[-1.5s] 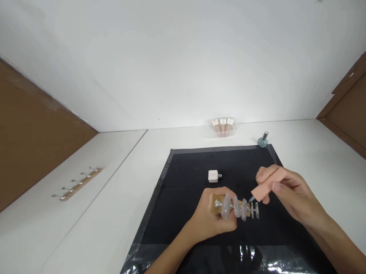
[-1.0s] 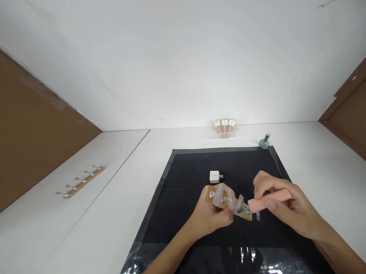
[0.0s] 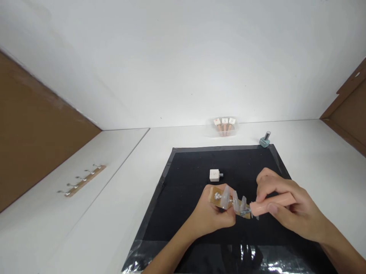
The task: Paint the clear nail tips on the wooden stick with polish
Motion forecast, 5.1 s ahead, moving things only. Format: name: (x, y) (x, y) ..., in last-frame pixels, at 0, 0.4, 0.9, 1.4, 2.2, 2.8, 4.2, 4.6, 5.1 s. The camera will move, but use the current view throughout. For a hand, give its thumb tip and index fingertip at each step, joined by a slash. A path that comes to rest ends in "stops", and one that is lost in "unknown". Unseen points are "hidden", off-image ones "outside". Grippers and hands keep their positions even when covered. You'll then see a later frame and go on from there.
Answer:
wooden stick with clear nail tips: (233, 203) (234, 203) (235, 205) (236, 208) (237, 206) (239, 208) (241, 213) (240, 211) (238, 211)
pink-handled polish brush: (271, 204) (270, 194) (267, 192) (266, 198) (278, 201) (273, 206) (278, 202) (273, 195) (276, 207)
left hand: (232, 209)/(231, 208) (235, 210)/(236, 207) (236, 216)/(237, 211) (235, 218)/(238, 213) (238, 215)/(238, 208) (243, 211)/(235, 207) (240, 214)/(238, 211) (244, 228)/(239, 213) (235, 222)/(240, 216)
right hand: (257, 198)/(260, 206) (258, 192)/(261, 203) (257, 189)/(261, 204) (258, 191)/(263, 207) (265, 193)/(267, 204) (264, 200)/(262, 206) (268, 193)/(267, 201) (263, 188)/(267, 202) (262, 194)/(270, 208)

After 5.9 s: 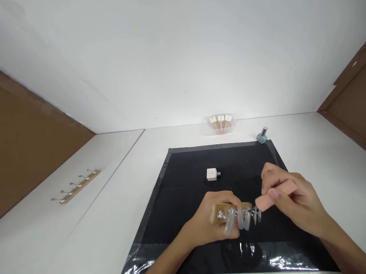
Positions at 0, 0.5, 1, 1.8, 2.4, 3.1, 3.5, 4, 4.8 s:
wooden stick with clear nail tips: (235, 215) (236, 215) (235, 208) (235, 206) (235, 206) (233, 205) stops
pink-handled polish brush: (274, 196) (273, 194) (273, 197) (273, 196) (271, 191) (264, 201) (269, 189) (264, 191) (261, 195)
left hand: (236, 227)/(238, 220) (238, 227)/(241, 219) (235, 219)/(237, 213) (234, 218)/(236, 211) (233, 218)/(236, 211) (233, 216)/(235, 210) (232, 215)/(235, 208) (240, 218)/(230, 207) (234, 207)/(227, 205)
right hand: (259, 184)/(268, 205) (260, 182)/(270, 204) (258, 186)/(267, 207) (258, 184)/(267, 208) (257, 184)/(265, 205) (254, 191)/(260, 207) (256, 186)/(260, 205) (253, 187)/(256, 201) (253, 193)/(254, 203)

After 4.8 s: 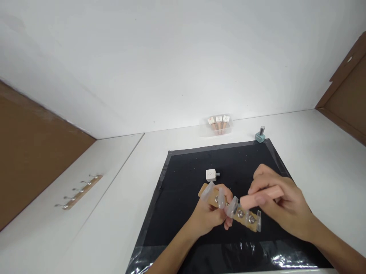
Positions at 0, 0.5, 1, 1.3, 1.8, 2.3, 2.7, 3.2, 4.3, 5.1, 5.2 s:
wooden stick with clear nail tips: (230, 208) (232, 212) (235, 213) (235, 213) (232, 213) (234, 214) (235, 214) (235, 215) (234, 212) (236, 197) (239, 198)
pink-handled polish brush: (260, 198) (259, 203) (267, 198) (266, 203) (271, 198) (265, 189) (266, 201) (267, 184) (262, 199) (273, 177) (273, 179)
left hand: (234, 209)/(227, 208) (235, 205)/(228, 208) (237, 207)/(231, 208) (238, 207)/(232, 208) (233, 205)/(229, 208) (235, 206)/(230, 211) (238, 210)/(232, 210) (239, 223)/(233, 213) (233, 223)/(235, 215) (241, 197)/(236, 189) (244, 200)/(239, 191)
right hand: (252, 196)/(254, 205) (254, 196)/(250, 203) (256, 193)/(254, 204) (253, 196)/(255, 207) (256, 191)/(256, 203) (254, 185)/(258, 199) (254, 189)/(258, 203) (257, 179)/(261, 198) (254, 184)/(261, 205) (263, 202)/(261, 177) (259, 207)/(263, 182)

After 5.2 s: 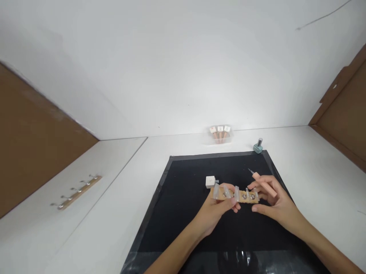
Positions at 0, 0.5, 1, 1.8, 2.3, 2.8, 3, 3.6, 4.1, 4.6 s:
wooden stick with clear nail tips: (236, 195) (253, 210) (245, 212) (245, 212) (245, 212) (245, 212) (245, 212) (249, 209) (235, 198) (208, 198)
pink-handled polish brush: (264, 183) (279, 198) (287, 189) (260, 208) (255, 207) (268, 187) (279, 183) (277, 204) (284, 195) (264, 181)
white square polish bottle: (210, 181) (210, 181) (210, 180) (218, 194) (219, 196) (218, 190) (215, 180) stops
left hand: (239, 198)/(236, 192) (213, 198)/(209, 194) (215, 186)/(214, 180) (218, 203)/(224, 187) (219, 206)/(225, 188) (222, 199)/(219, 185) (223, 187)/(214, 179) (206, 188)/(205, 176) (234, 223)/(239, 193) (223, 196)/(219, 199)
right hand: (252, 206)/(256, 186) (266, 211)/(270, 201) (279, 195)/(271, 187) (252, 204)/(246, 212) (247, 204)/(240, 213) (266, 188)/(259, 195) (274, 185)/(264, 181) (270, 214)/(267, 210) (261, 210)/(275, 199) (260, 181)/(251, 180)

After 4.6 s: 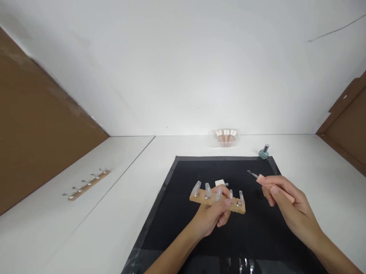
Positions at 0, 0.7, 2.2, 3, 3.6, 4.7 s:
wooden stick with clear nail tips: (218, 199) (225, 209) (229, 214) stops
pink-handled polish brush: (273, 187) (258, 196) (259, 200) (266, 194) (267, 197) (268, 197)
left hand: (233, 198)/(228, 201) (241, 214)/(233, 216) (245, 222)/(238, 224) (243, 224)/(239, 225) stops
right hand: (270, 187)/(260, 185) (255, 192)/(252, 208) (252, 197)/(257, 213) (257, 191)/(260, 208) (262, 200)/(258, 207) (261, 198)/(261, 208)

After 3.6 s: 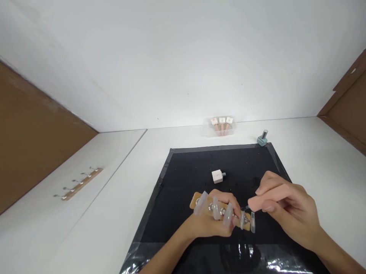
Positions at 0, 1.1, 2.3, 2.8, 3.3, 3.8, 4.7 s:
pink-handled polish brush: (269, 198) (269, 197) (261, 202) (263, 203) (262, 193) stops
left hand: (238, 223)/(234, 224) (237, 226)/(235, 226) (237, 222)/(231, 221) (242, 222)/(231, 220) (231, 213)/(228, 214) (230, 213)/(226, 215) (230, 214)/(226, 219)
right hand: (263, 202)/(257, 210) (261, 200)/(261, 210) (253, 204)/(256, 217) (254, 199)/(257, 215) (260, 194)/(254, 201) (250, 194)/(254, 206) (250, 192)/(254, 208)

